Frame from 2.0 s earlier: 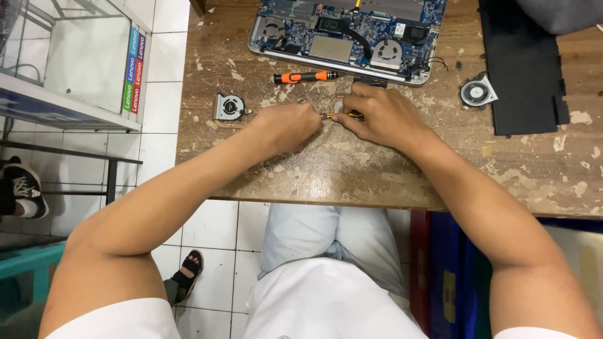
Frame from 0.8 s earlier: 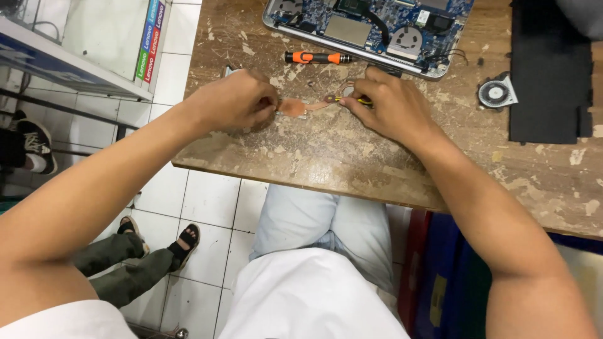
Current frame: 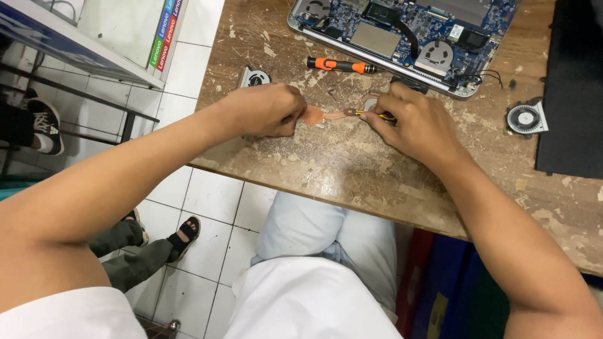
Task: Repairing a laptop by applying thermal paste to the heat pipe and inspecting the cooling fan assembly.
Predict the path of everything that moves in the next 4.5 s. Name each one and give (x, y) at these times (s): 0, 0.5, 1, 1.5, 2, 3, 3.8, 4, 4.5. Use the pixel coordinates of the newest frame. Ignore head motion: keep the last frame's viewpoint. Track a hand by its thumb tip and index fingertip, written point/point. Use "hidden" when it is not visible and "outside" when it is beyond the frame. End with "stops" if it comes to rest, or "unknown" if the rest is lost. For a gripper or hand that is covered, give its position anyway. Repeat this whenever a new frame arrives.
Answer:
left hand: (287, 126)/(284, 122) (288, 121)/(285, 123) (293, 110)/(288, 109) (289, 109)/(282, 109) (290, 108)/(286, 110) (293, 118)/(289, 111) (309, 111)/(288, 109) (313, 98)/(302, 112) (322, 113)/(317, 116)

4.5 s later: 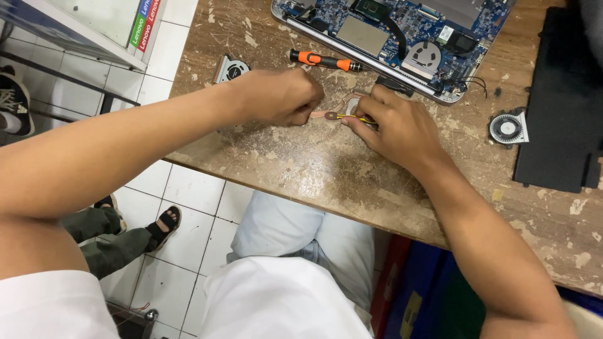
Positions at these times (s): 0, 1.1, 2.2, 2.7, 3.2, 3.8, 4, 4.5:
left hand: (302, 111)/(297, 113) (297, 125)/(293, 126) (299, 126)/(290, 130) (296, 131)/(290, 133) (296, 126)/(294, 119) (291, 129)/(296, 121) (270, 109)/(270, 104) (264, 110)/(265, 111)
right hand: (348, 122)/(363, 121) (345, 122)/(361, 124) (348, 123)/(362, 124) (347, 123)/(361, 125) (351, 115)/(364, 118) (339, 121)/(357, 123) (349, 111)/(369, 119) (357, 111)/(370, 114)

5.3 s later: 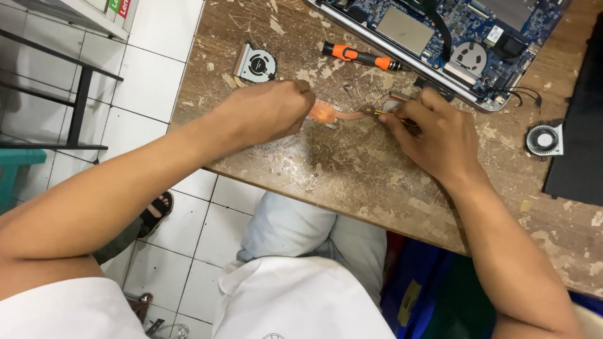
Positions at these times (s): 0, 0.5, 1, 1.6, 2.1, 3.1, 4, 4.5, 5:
small yellow-and-black handled brush tool: (394, 117) (386, 116) (415, 109) (411, 113) (406, 108) (409, 124) (435, 122) (416, 117) (413, 110)
left hand: (285, 118)/(288, 117) (291, 116)/(291, 110) (309, 134)/(310, 104) (375, 115)/(411, 93) (382, 125)/(401, 99) (379, 119)/(403, 95) (381, 111)/(407, 102) (385, 129)/(403, 104) (386, 132)/(399, 107)
right hand: (390, 118)/(403, 120) (380, 116)/(397, 121) (408, 110)/(425, 120) (408, 112)/(424, 117) (404, 108)/(418, 118) (404, 123)/(421, 129) (425, 120)/(444, 126) (413, 117)/(425, 125) (414, 115)/(422, 119)

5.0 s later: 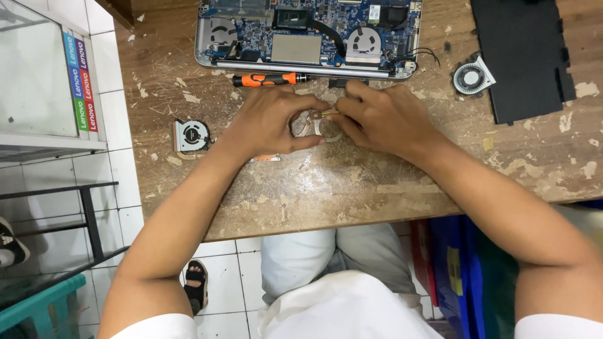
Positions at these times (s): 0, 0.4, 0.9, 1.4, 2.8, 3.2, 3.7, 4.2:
small yellow-and-black handled brush tool: (335, 112) (358, 112) (363, 111) (361, 111) (341, 113) stops
left hand: (322, 143)/(323, 115) (328, 142)/(328, 112) (325, 137)/(328, 110) (328, 139)/(330, 109) (326, 139)/(328, 106) stops
right hand: (338, 117)/(348, 116) (353, 116)/(373, 112) (355, 112)/(377, 111) (355, 112)/(374, 110) (336, 116)/(356, 116) (335, 116)/(355, 118) (338, 113)/(354, 114) (336, 113)/(357, 118)

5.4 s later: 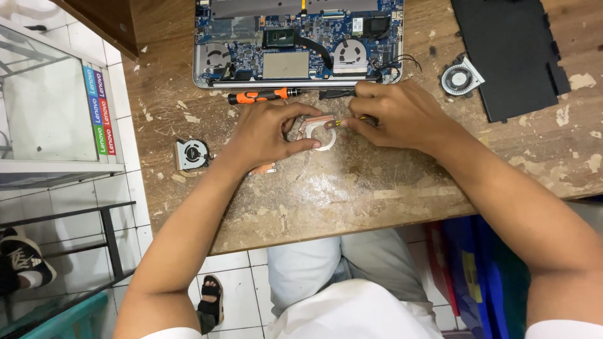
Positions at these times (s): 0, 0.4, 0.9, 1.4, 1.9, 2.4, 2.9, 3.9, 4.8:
small yellow-and-black handled brush tool: (356, 121) (354, 119) (339, 120) (331, 119) (327, 122) (328, 123) (325, 129) (333, 123) (352, 134)
left hand: (317, 145)/(317, 117) (318, 147)/(317, 116) (313, 149)/(314, 117) (310, 146)/(310, 114) (311, 147)/(310, 116) (310, 146)/(310, 115) (308, 147)/(308, 114) (312, 144)/(313, 114) (298, 125)/(311, 122)
right hand: (351, 123)/(365, 122) (350, 121)/(366, 121) (335, 123)/(355, 124) (329, 119)/(347, 126) (327, 124)/(345, 127) (327, 122)/(347, 128) (323, 132)/(336, 133) (337, 125)/(344, 123) (350, 138)/(359, 137)

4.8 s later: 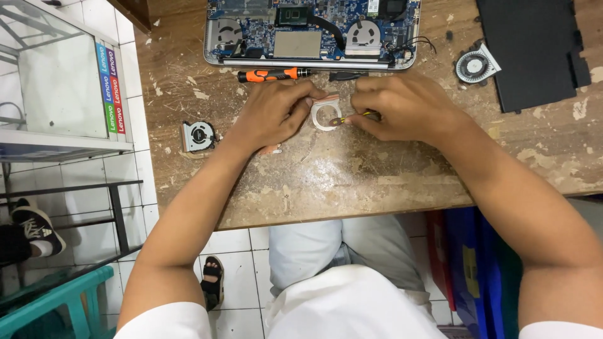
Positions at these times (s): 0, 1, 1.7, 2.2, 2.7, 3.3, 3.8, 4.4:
small yellow-and-black handled brush tool: (361, 116) (354, 120) (355, 121) (365, 102) (348, 102) (343, 106) (338, 113) (344, 122)
right hand: (358, 120)/(368, 119) (352, 122)/(365, 118) (343, 126)/(363, 118) (354, 105)/(379, 99) (339, 103)/(356, 99) (335, 109)/(353, 105) (326, 114)/(345, 108) (333, 124)/(350, 117)

